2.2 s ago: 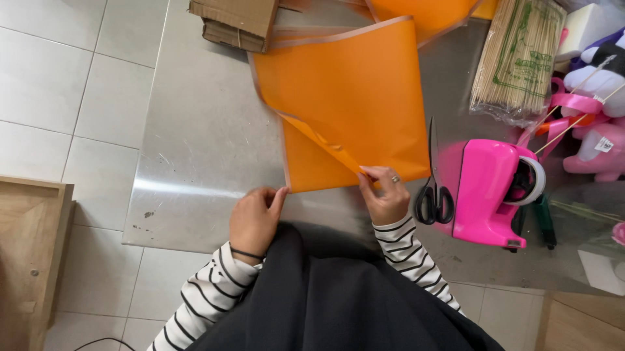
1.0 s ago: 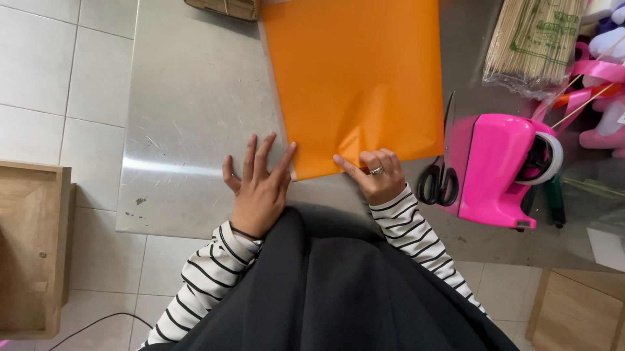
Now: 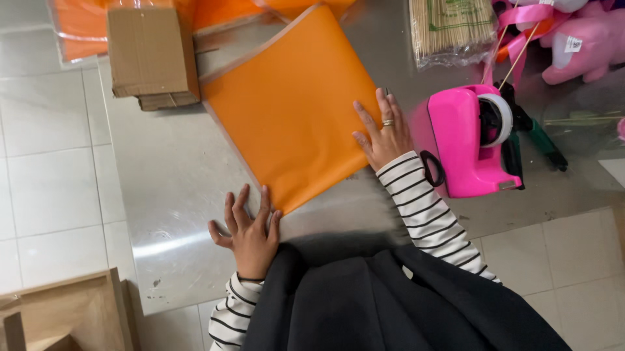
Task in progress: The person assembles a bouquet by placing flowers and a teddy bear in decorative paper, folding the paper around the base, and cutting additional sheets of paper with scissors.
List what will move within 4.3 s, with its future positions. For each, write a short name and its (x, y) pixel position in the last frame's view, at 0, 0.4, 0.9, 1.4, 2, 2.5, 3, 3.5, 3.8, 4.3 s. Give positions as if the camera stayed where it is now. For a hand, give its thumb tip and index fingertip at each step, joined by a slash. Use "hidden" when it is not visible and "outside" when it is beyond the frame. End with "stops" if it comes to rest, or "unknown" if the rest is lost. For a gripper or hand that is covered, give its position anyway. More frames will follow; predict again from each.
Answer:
orange wrapping paper sheet: (295, 109) (295, 112) (303, 109) (304, 111) (294, 114) (284, 137) (300, 132) (314, 153) (307, 157) (300, 152)
left hand: (282, 216)/(268, 194) (281, 216)/(267, 193) (281, 216)/(268, 192) (279, 217)/(266, 193) (276, 219)/(268, 196) (249, 248)/(230, 228) (261, 230)/(239, 216) (231, 227)/(271, 231) (268, 238)/(266, 242) (266, 240)/(258, 235)
right hand: (357, 137)/(357, 109) (355, 134)/(363, 103) (346, 210)/(344, 188) (395, 150)/(401, 149) (343, 129)/(347, 103) (321, 161)/(331, 132) (369, 159)/(384, 125) (394, 175)/(403, 141) (385, 178)/(401, 144) (379, 178)/(398, 148)

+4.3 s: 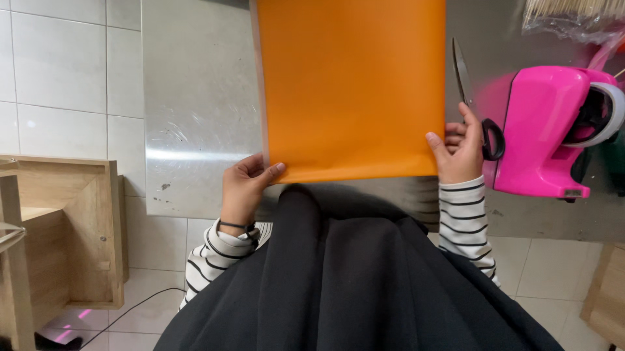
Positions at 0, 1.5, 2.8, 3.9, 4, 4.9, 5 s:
orange wrapping paper sheet: (352, 83) (303, 65) (309, 83) (307, 73) stops
left hand: (288, 170)/(279, 162) (394, 106)/(395, 72) (394, 105)/(394, 67) (394, 103)/(393, 66) (395, 103)/(393, 66) (342, 111)/(345, 81) (286, 128)/(282, 102)
right hand: (427, 139)/(463, 111) (395, 168)/(406, 145) outside (471, 157)/(478, 137) (472, 153)/(483, 133) (389, 139)/(395, 112) (384, 145)/(386, 117)

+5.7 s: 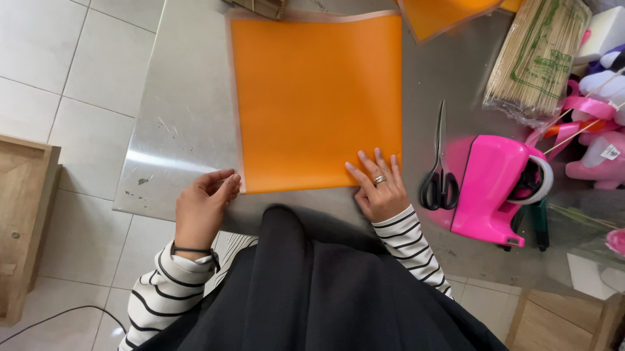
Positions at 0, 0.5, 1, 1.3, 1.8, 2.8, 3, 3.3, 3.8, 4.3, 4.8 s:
orange wrapping paper sheet: (318, 105) (322, 106) (315, 100) (316, 100) (321, 104) (315, 115) (322, 109) (331, 120) (326, 112) stops
left hand: (241, 181)/(235, 181) (253, 185)/(247, 193) (244, 181)/(240, 195) (248, 184)/(240, 199) (264, 186)/(244, 173) (287, 191)/(262, 177) (274, 184)/(249, 177) (271, 182)/(245, 175) (256, 154)/(253, 161) (271, 188)/(261, 180) (259, 171)/(259, 170)
right hand: (365, 190)/(346, 170) (352, 193)/(349, 172) (441, 192)/(450, 179) (438, 193)/(452, 173) (399, 186)/(409, 169) (371, 181)/(355, 165) (409, 184)/(398, 161) (432, 190)/(434, 170) (371, 187)/(353, 173) (382, 183)/(364, 168) (382, 187)/(363, 173)

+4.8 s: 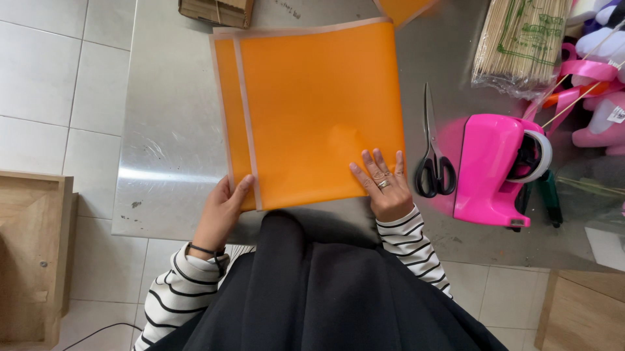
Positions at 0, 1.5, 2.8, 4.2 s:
black-handled scissors: (431, 151) (431, 151) (431, 151) (438, 235)
left hand: (249, 181)/(250, 179) (245, 184)/(248, 186) (360, 161)/(362, 130) (370, 162)/(375, 148)
right hand: (372, 183)/(351, 171) (334, 179)/(347, 143) (374, 207)/(384, 188) (406, 267)/(438, 239)

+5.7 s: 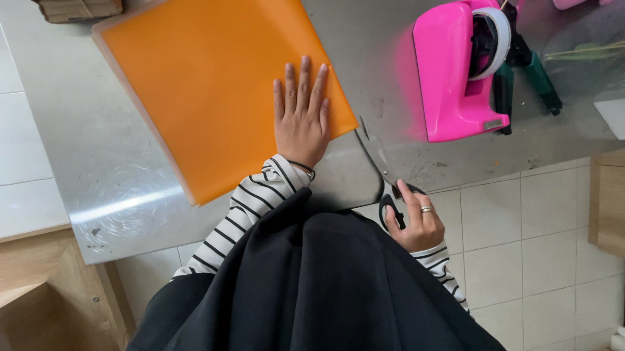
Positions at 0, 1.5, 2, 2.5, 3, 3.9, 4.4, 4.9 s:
orange wrapping paper sheet: (227, 88) (213, 85) (215, 89) (224, 87) (232, 76) (229, 65) stops
black-handled scissors: (387, 179) (325, 57) outside (385, 46) (382, 126) (381, 194) (384, 192) (377, 183)
left hand: (325, 105)/(325, 72) (324, 107)/(307, 71) (324, 103)/(303, 68) (252, 153)/(271, 132) (323, 96)/(320, 64) (319, 69)/(320, 37) stops
right hand: (394, 208)/(401, 190) (334, 94)/(353, 111) (323, 18)/(343, 44) (389, 90)/(407, 113) (386, 159)/(402, 179) (393, 220)/(401, 243) (388, 226)/(403, 205) (384, 218)/(396, 197)

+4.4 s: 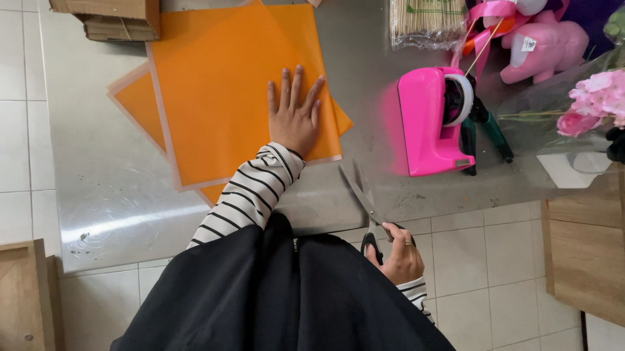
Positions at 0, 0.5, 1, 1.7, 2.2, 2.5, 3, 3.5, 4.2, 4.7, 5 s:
orange wrapping paper sheet: (244, 96) (242, 96) (238, 100) (235, 103) (231, 100) (234, 98) (231, 97) (238, 97) (266, 129) (249, 118) (239, 114)
black-handled scissors: (372, 214) (366, 206) (352, 192) (341, 168) (334, 133) (327, 98) (313, 49) (342, 66) (377, 97) (365, 59) (365, 59)
left hand: (320, 106)/(322, 81) (318, 106)/(320, 79) (312, 120)/(304, 92) (313, 119)/(303, 91) (313, 117)/(297, 89) (311, 116)/(298, 88) (312, 113)/(297, 85) (321, 120)/(306, 91) (293, 199)/(286, 182) (265, 195)/(270, 190) (256, 180)/(255, 181)
right hand: (373, 250)/(387, 229) (369, 241)/(381, 222) (348, 226)/(360, 237) (342, 199)/(352, 219) (334, 156)/(342, 169) (326, 129)/(338, 138) (315, 88)/(330, 99) (345, 95)/(359, 100) (383, 126)/(394, 121) (325, 90)/(333, 60) (324, 107)/(328, 77)

